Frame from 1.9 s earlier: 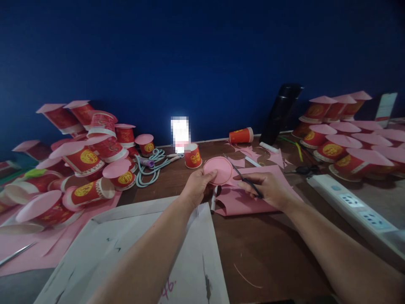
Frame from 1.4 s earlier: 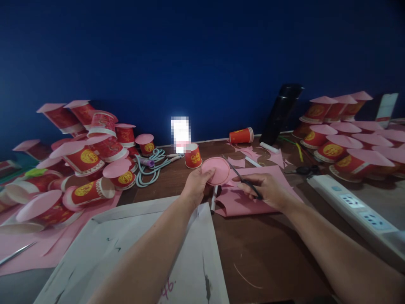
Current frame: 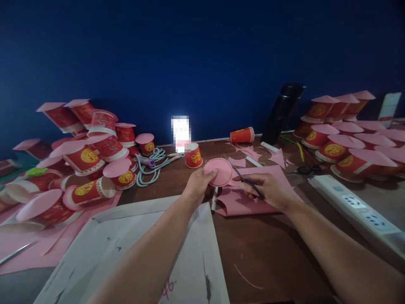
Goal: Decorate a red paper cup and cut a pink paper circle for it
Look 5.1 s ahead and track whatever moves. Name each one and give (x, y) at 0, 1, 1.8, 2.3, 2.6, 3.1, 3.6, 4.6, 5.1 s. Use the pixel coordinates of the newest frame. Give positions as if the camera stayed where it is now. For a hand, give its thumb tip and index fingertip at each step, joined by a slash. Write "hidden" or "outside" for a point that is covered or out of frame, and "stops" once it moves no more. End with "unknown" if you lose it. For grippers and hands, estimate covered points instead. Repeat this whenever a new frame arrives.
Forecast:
pink paper circle: (218, 172) (217, 171) (219, 174) (220, 175) (218, 173) (218, 173) (218, 173) (203, 159) (197, 151)
black-handled scissors: (245, 181) (244, 180) (245, 181) (245, 181) (244, 180) (244, 180) (244, 180) (239, 173) (220, 172)
left hand: (221, 169)/(221, 168) (218, 167)/(217, 168) (221, 170)/(221, 170) (221, 170)/(221, 171) (220, 168)/(220, 169) (220, 169)/(221, 170) (221, 170)/(221, 169) (202, 162)/(199, 162) (197, 158)/(194, 163)
right hand: (238, 185)/(232, 180) (238, 185)/(233, 180) (238, 185)/(232, 181) (238, 185)/(233, 181) (238, 184)/(233, 180) (239, 185)/(232, 181) (239, 184)/(233, 180) (232, 177)/(228, 173) (212, 178)/(211, 171)

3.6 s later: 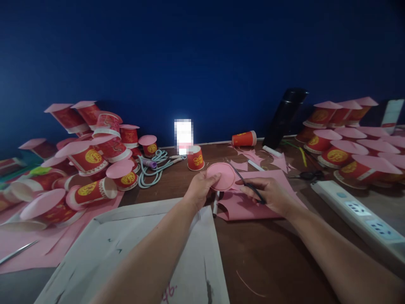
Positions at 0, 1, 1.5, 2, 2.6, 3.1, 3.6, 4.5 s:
pink paper circle: (221, 177) (206, 162) (200, 154) (202, 156) stops
black-handled scissors: (247, 184) (242, 177) (222, 176) stops
left hand: (223, 173)/(223, 172) (205, 165)/(201, 165) (200, 161)/(197, 165) (203, 162)/(199, 167) stops
right hand: (242, 188)/(235, 184) (235, 180)/(230, 176) (215, 181)/(213, 174) (219, 178)/(216, 175) stops

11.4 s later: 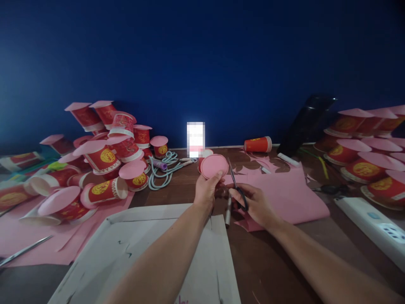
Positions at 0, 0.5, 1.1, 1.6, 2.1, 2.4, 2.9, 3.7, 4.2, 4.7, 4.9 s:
black-handled scissors: (236, 187) (235, 187) (235, 187) (235, 188) (236, 186) (236, 186) (237, 186) (237, 186) (241, 182) (244, 179) (244, 180)
right hand: (230, 190)/(225, 188) (229, 191)/(225, 188) (229, 191)/(224, 189) (229, 192)/(224, 188) (231, 190)/(226, 186) (231, 190)/(226, 186) (231, 190)/(226, 186) (232, 189)/(228, 185) (235, 184)/(235, 192) (239, 182)/(237, 185) (237, 183)/(235, 188)

